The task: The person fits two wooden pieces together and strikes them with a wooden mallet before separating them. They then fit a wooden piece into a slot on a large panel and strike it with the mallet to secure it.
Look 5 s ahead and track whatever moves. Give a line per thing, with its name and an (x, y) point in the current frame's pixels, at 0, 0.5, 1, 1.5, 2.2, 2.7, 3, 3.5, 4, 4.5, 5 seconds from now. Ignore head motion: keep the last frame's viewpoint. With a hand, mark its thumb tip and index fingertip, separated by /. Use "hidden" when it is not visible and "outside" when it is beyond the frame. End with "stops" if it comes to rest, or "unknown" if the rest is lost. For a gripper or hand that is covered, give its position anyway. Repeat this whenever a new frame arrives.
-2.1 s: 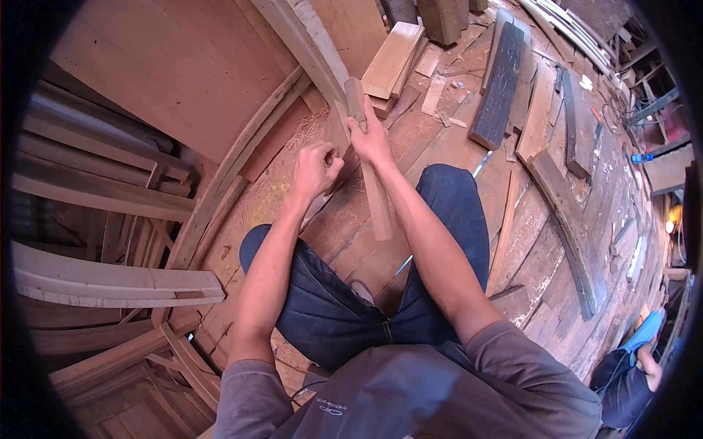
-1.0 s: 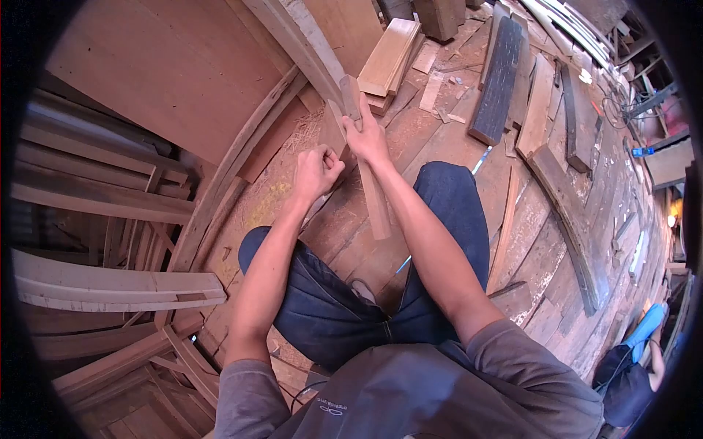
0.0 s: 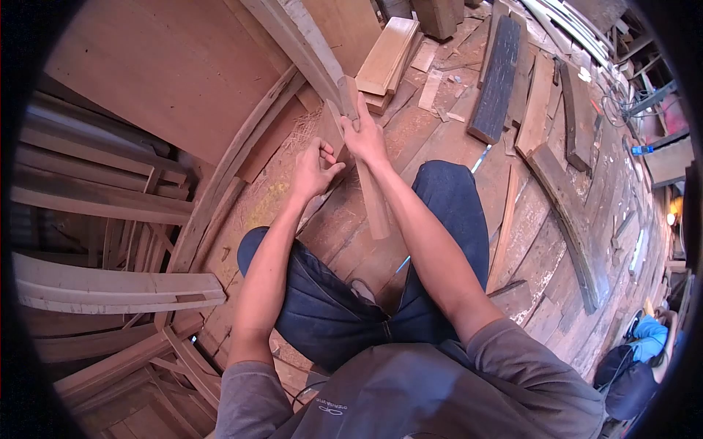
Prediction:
long narrow wooden stick: (364, 162) (364, 163) (365, 163) (364, 163) (355, 165) (355, 161) (353, 155) (359, 141) (347, 139) (343, 136) (334, 161)
short wide wooden board with cracked end: (334, 148) (333, 149) (333, 149) (332, 149) (320, 147) (300, 146) (296, 142) (283, 141) (296, 145) (290, 144) (292, 151)
left hand: (341, 167)/(328, 152) (339, 162)/(328, 149) (333, 164)/(321, 146) (336, 165)/(325, 147) (333, 163)/(308, 113) (296, 153)/(291, 130) (291, 140)/(280, 131) (277, 135)/(262, 126) (300, 141)/(289, 129) (292, 148)/(279, 135) (296, 149)/(295, 134)
right hand: (343, 120)/(363, 94) (342, 120)/(362, 94) (343, 120)/(363, 93) (341, 120)/(362, 93) (327, 128)/(343, 95) (325, 130)/(338, 95) (334, 115)/(344, 102) (340, 134)/(351, 135) (344, 147)/(330, 113) (339, 147)/(328, 113) (332, 166)/(317, 141)

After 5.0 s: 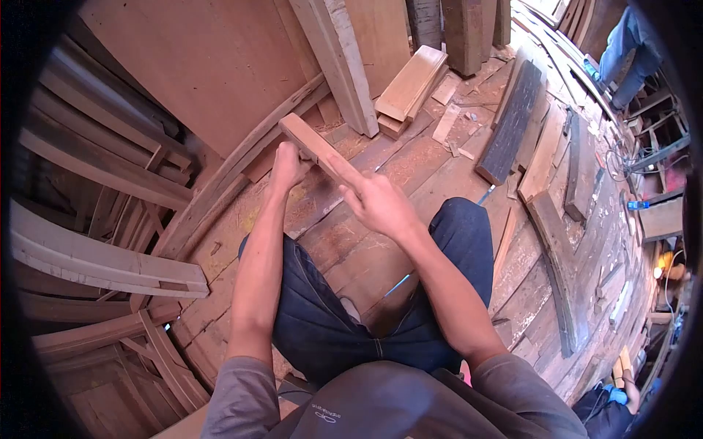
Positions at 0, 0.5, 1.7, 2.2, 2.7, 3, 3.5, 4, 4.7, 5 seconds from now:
long narrow wooden stick: (354, 180) (372, 168) (376, 161) (362, 173) (397, 149) (391, 149) (385, 148) (406, 148) (354, 171) (353, 169)
short wide wooden board with cracked end: (309, 160) (319, 160) (324, 152) (315, 160) (324, 146) (360, 175) (359, 186) (333, 183) (327, 189) (325, 189)
left hand: (313, 159)/(315, 144) (313, 161)/(320, 144) (321, 155)/(323, 140) (308, 161)/(314, 140) (324, 158)/(323, 135) (364, 183)/(361, 160) (357, 200)/(349, 143) (331, 166)/(319, 151) (325, 167)/(315, 154) (321, 165)/(311, 153)
right hand: (351, 184)/(341, 156) (363, 179)/(357, 146) (367, 170)/(363, 135) (357, 186)/(345, 150) (387, 152)/(400, 131) (358, 152)/(389, 151) (375, 174)/(382, 149) (392, 144)/(406, 133) (347, 178)/(349, 144) (348, 173)/(350, 140)

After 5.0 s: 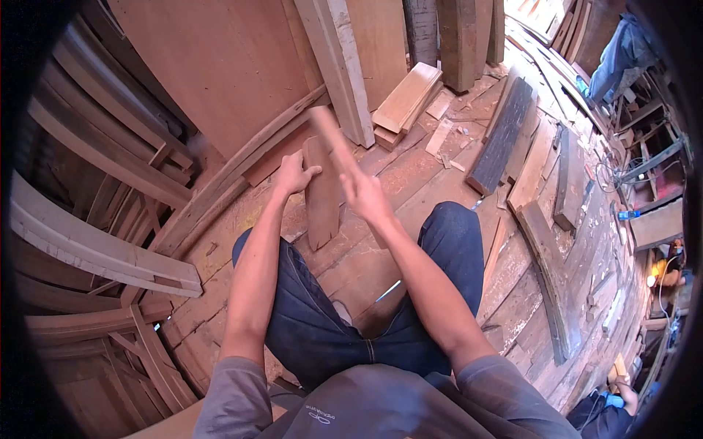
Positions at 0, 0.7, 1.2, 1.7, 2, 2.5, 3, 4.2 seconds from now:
long narrow wooden stick: (350, 170) (368, 157) (349, 156) (369, 143) (351, 145) (340, 143) (341, 141) (336, 136)
short wide wooden board with cracked end: (323, 191) (327, 167) (327, 164) (333, 176) (326, 176) (305, 160) (301, 159) (321, 178)
left hand: (321, 168)/(312, 157) (321, 151)/(312, 142) (321, 142)/(311, 138) (315, 129)/(310, 137) (302, 125)/(300, 137) (264, 122)/(270, 134) (256, 124)/(264, 133) (287, 122)/(290, 131)
right hand: (346, 174)/(350, 144) (357, 159)/(381, 136) (345, 170)/(347, 135) (365, 155)/(367, 120) (349, 163)/(348, 126) (345, 173)/(351, 139) (354, 181)/(360, 131) (337, 168)/(339, 127)

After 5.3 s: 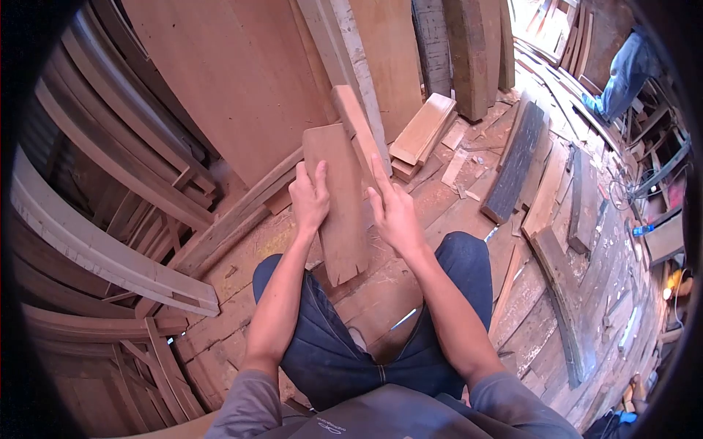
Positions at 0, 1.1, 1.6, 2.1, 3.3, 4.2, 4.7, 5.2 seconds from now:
long narrow wooden stick: (373, 165) (374, 161) (392, 162) (385, 168) (425, 156) (391, 177) (361, 173) (333, 188)
short wide wooden board with cracked end: (339, 202) (339, 198) (342, 198) (339, 200) (354, 205) (323, 224) (325, 231) (329, 237)
left hand: (322, 163)/(314, 168) (328, 163)/(317, 166) (337, 169)/(324, 167) (336, 172)/(325, 172) (352, 189)/(335, 186) (321, 203)/(300, 196) (319, 226)/(315, 211) (332, 223)/(320, 212)
right hand: (374, 195)/(379, 158) (376, 193)/(380, 154) (389, 188)/(395, 152) (383, 191)/(391, 155) (413, 178)/(427, 160) (386, 203)/(390, 189) (356, 210)/(364, 190) (340, 226)/(349, 197)

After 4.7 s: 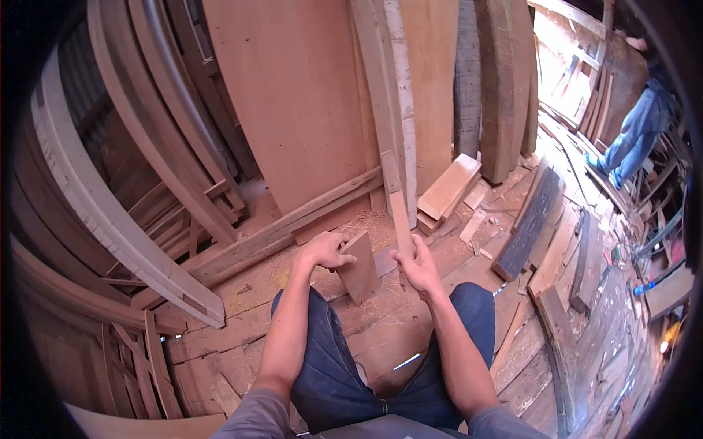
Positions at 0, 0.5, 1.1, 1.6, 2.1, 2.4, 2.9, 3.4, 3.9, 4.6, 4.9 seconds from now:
long narrow wooden stick: (400, 219) (374, 229) (370, 241) (356, 232) (339, 225) (350, 238) (318, 203) (249, 130) (234, 113) (242, 136) (242, 145)
short wide wooden board with cracked end: (357, 267) (360, 272) (362, 276) (372, 274) (361, 267) (388, 261) (377, 284) (379, 283) (377, 275) stops
left hand: (353, 261)/(349, 247) (367, 260)/(354, 249) (371, 229)/(357, 245) (354, 212)/(360, 227) (335, 208)/(341, 220) (349, 218)/(350, 233) (322, 186)/(325, 198) (258, 132)/(252, 112) (231, 119)/(243, 97) (238, 136)/(240, 119) (237, 148)/(243, 130)
right hand: (391, 251)/(400, 235) (375, 264)/(386, 240) (373, 273)/(384, 251) (382, 256)/(394, 255) (373, 275)/(380, 243) (381, 275)/(384, 232) (387, 282)/(383, 262) (389, 281)/(385, 261) (388, 280)/(384, 259) (393, 276)/(390, 258) (397, 276)/(394, 258)

